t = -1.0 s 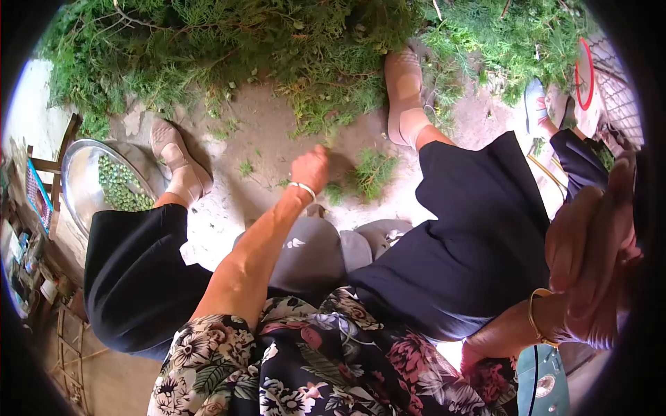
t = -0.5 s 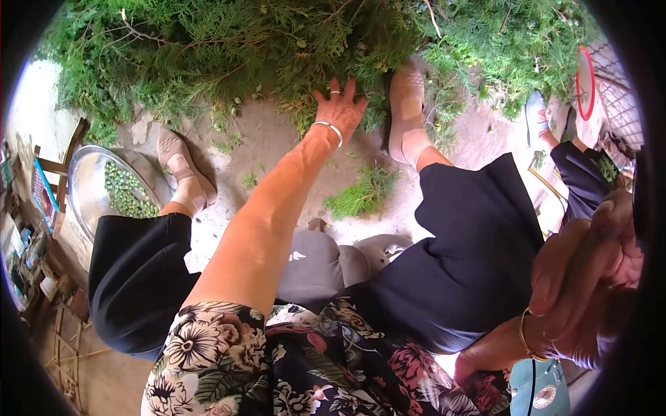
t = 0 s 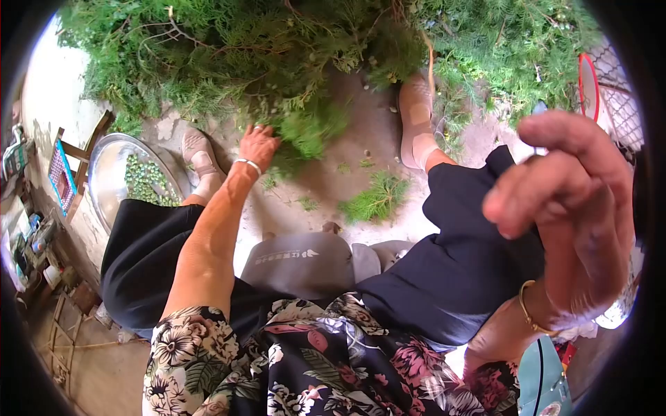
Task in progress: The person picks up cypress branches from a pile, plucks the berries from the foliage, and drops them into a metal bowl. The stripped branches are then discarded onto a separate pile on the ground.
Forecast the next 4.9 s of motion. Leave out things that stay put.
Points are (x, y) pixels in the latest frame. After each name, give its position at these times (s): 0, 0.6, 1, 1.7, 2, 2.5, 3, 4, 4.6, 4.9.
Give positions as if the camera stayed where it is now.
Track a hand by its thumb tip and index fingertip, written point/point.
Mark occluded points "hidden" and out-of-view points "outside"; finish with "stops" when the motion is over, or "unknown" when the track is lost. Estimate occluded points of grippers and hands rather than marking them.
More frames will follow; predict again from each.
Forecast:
cypress branch with berries: (305, 125) (246, 113) (153, 89) (229, 45) (208, 37) (182, 44) (189, 96) outside (198, 77) (230, 37)
left hand: (270, 147)/(277, 145) (195, 109)/(190, 112) (61, 126)/(80, 112) (165, 171)/(161, 106) (154, 150)/(107, 92) (99, 128)/(72, 74) (90, 121)/(103, 81) (225, 166)/(199, 77) (67, 111)/(68, 73) (67, 109)/(77, 83)
right hand: (610, 202)/(534, 113) (424, 43)/(405, 75) (223, 87)/(246, 73) (235, 55)/(266, 93) (204, 52)/(199, 43) (50, 90)/(116, 103) (106, 108)/(93, 67) unknown

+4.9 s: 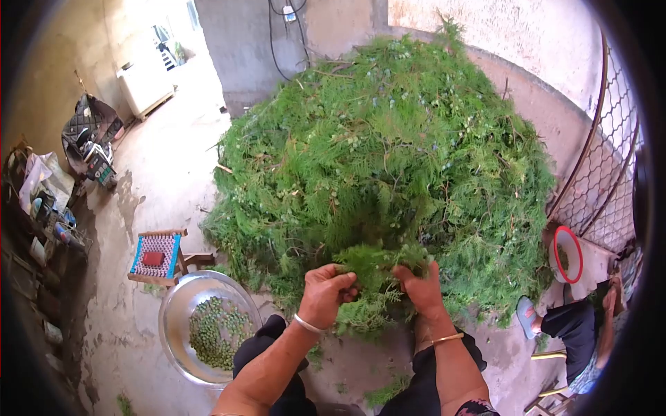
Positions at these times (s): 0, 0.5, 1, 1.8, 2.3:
cypress branch with berries: (373, 281) (377, 286) (371, 299) (366, 303) (364, 305)
small green cypress berry: hidden hidden hidden (366, 287) (335, 265)
left hand: (352, 276)/(355, 273) (325, 255)/(325, 253) (363, 291)/(365, 279) (355, 288)/(359, 281) (330, 259)/(338, 263)
right hand: (401, 270)/(401, 264) (391, 285)/(381, 268) (381, 291)/(375, 280) (380, 302)/(367, 291) (380, 300)/(374, 290)

